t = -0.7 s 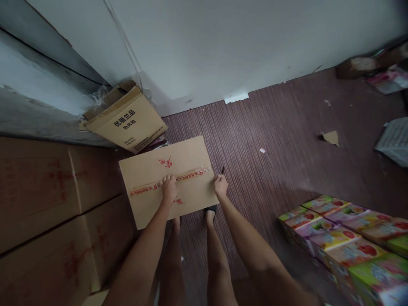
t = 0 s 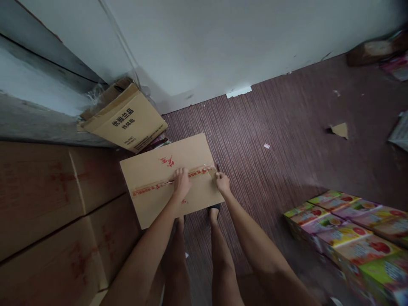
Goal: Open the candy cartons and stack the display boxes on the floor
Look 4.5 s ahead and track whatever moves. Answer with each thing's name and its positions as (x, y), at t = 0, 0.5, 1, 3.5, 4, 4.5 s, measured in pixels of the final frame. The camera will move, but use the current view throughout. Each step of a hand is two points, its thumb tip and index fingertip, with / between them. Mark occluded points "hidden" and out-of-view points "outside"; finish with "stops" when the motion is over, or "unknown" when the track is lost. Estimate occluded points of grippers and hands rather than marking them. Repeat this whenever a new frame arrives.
brown candy carton with red-printed tape: (172, 180) (174, 185) (177, 185) (167, 234) (182, 210) (206, 240)
small dark utility knife: (217, 170) (221, 189) (226, 200) hidden (188, 160) (230, 192)
left hand: (187, 177)/(189, 173) (210, 187)/(214, 181) (191, 194)/(185, 194) unknown
right hand: (218, 174)/(215, 175) (219, 190)/(216, 191) (222, 198)/(221, 199) unknown

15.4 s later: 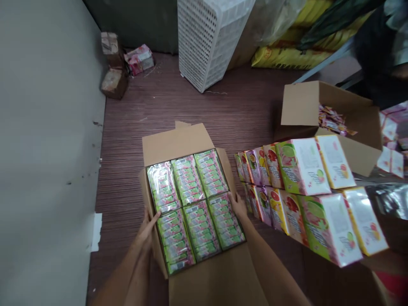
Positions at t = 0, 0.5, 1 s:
brown candy carton with red-printed tape: (194, 210) (195, 209) (202, 221)
left hand: (161, 211)/(150, 206) (160, 209)/(170, 210) (174, 193)/(161, 178)

